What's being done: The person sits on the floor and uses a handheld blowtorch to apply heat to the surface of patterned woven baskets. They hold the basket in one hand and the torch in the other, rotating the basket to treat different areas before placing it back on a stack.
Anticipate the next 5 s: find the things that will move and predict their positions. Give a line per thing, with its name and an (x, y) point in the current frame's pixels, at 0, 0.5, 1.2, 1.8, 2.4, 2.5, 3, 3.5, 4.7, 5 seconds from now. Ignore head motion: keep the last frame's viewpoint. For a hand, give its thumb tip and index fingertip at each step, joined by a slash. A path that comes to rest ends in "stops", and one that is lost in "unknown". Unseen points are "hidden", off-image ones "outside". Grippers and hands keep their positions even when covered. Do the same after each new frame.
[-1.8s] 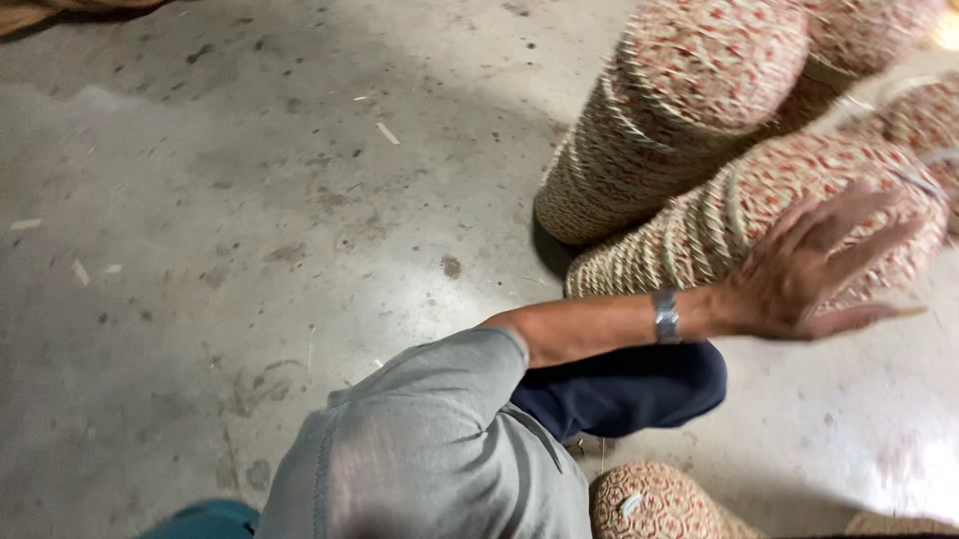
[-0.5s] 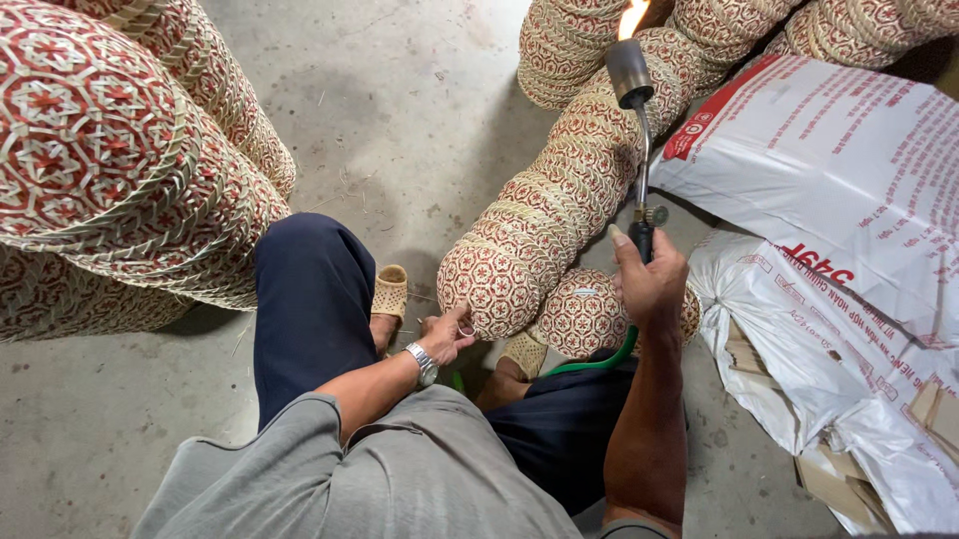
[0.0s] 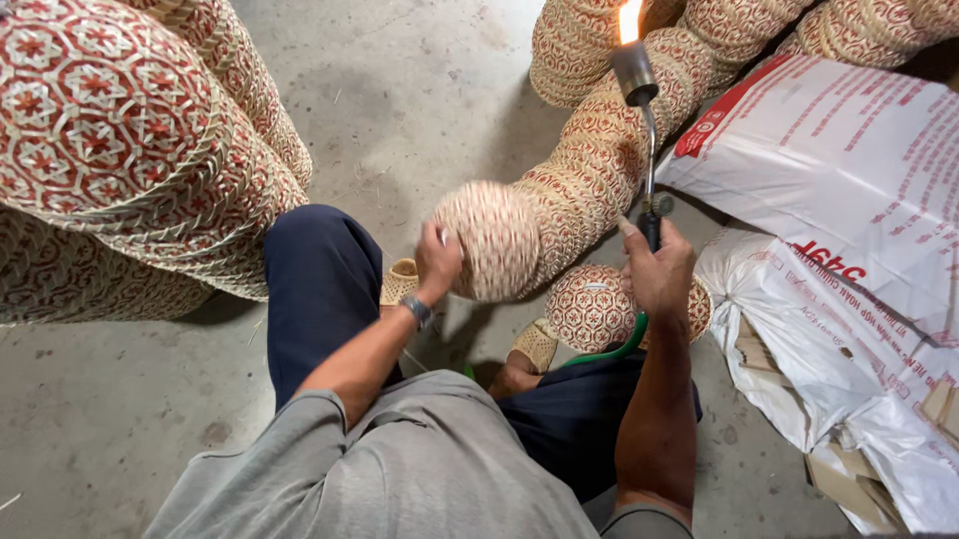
handheld gas blowtorch: (650, 162) (644, 147) (608, 169) (599, 159) (563, 151) (553, 150) (647, 110) (643, 109) (548, 152) (537, 159)
red and cream patterned woven basket: (485, 240) (466, 149) (409, 68) (435, 79) (447, 87) (446, 85) (446, 63) (525, 161) (508, 93) (493, 70)
left hand: (452, 230)/(443, 227) (382, 92)/(389, 103) (335, 41)/(354, 39) (372, 64)/(396, 47) (384, 75)/(405, 55) (382, 76)/(404, 57) (377, 73)/(402, 48) (436, 92)/(461, 74) (453, 127)/(448, 106) (439, 117)/(420, 89)
right hand: (624, 223)/(630, 238) (599, 209)/(604, 217) (616, 225)/(608, 242) (619, 213)/(632, 245) (585, 202)/(585, 208) (584, 202)/(586, 208) (609, 188)/(609, 209) (595, 176)/(610, 187) (560, 206)/(567, 219) (557, 210)/(568, 223)

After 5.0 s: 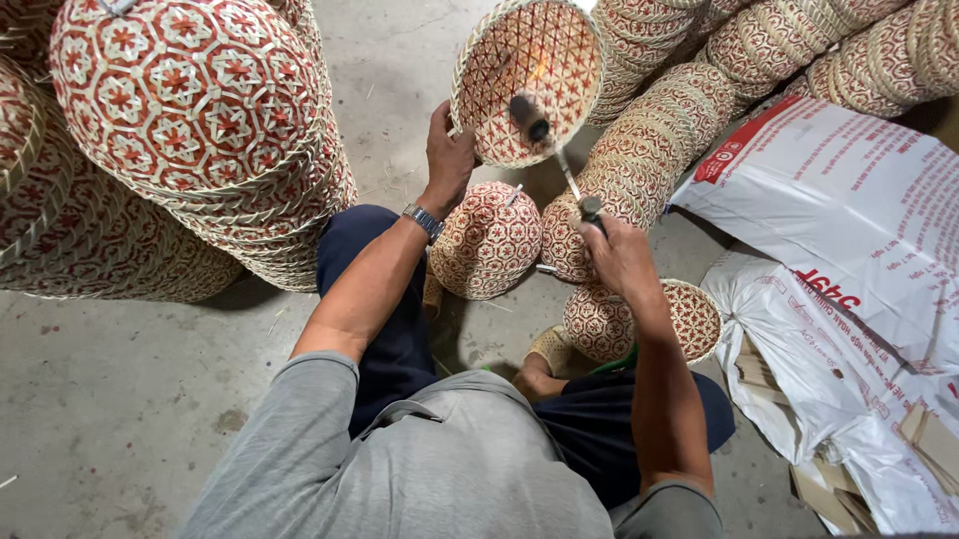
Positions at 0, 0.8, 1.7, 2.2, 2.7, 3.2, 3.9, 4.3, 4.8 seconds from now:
handheld gas blowtorch: (566, 172) (552, 162) (628, 153) (660, 143) (690, 166) (674, 187) (656, 185) (631, 191) (628, 195)
red and cream patterned woven basket: (527, 82) (504, 58) (510, 74) (539, 135) (574, 217) (533, 106) (503, 91) (487, 74) (478, 68)
left hand: (471, 123)/(454, 95) (453, 115)/(428, 89) (457, 120)/(440, 102) (470, 128)/(470, 151) (555, 205)/(539, 166) (503, 118)/(504, 92) (416, 59)/(444, 68) (401, 65)/(438, 55) (387, 54)/(419, 41)
right hand: (583, 223)/(590, 236) (564, 218)/(570, 233) (626, 210)/(623, 232) (635, 206)/(641, 226) (641, 228)/(655, 243) (683, 256)/(678, 279) (680, 253)/(676, 276) (655, 258)/(654, 282) (653, 258)/(651, 285)

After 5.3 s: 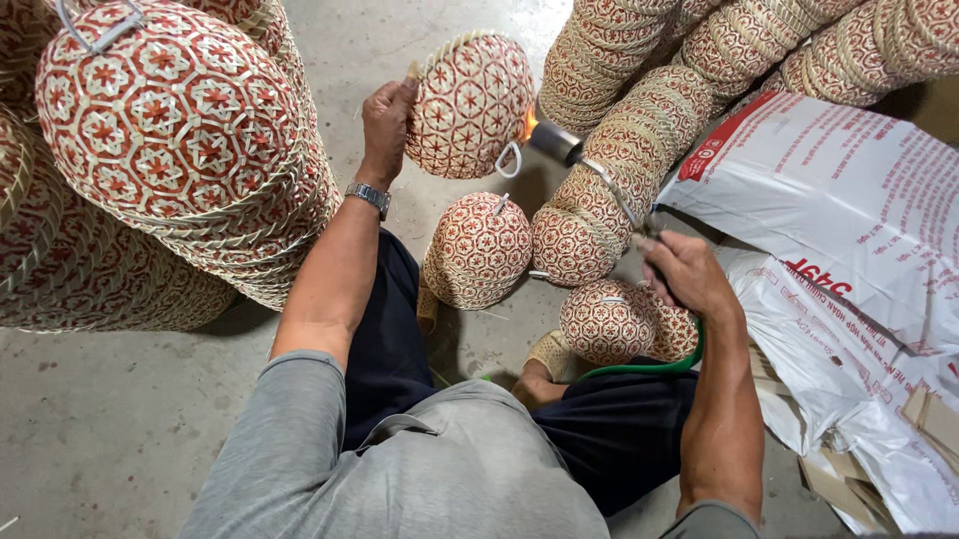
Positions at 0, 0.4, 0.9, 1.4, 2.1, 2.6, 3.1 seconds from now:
handheld gas blowtorch: (608, 184) (590, 167) (583, 170) (601, 184) (601, 183) (631, 181) (581, 184)
red and cream patterned woven basket: (469, 105) (479, 101) (446, 89) (456, 80) (474, 114) (472, 87) (468, 89)
left hand: (410, 78)/(417, 106) (441, 97)/(453, 110) (387, 88)/(406, 78) (379, 80)/(401, 68) (419, 84)/(430, 101) (389, 83)/(411, 68) (404, 85)/(444, 94)
right hand: (641, 238)/(647, 266) (614, 216)/(625, 241) (608, 228)/(616, 250) (630, 236)/(633, 260) (643, 231)/(650, 256) (659, 236)/(660, 260) (615, 235)/(622, 254)

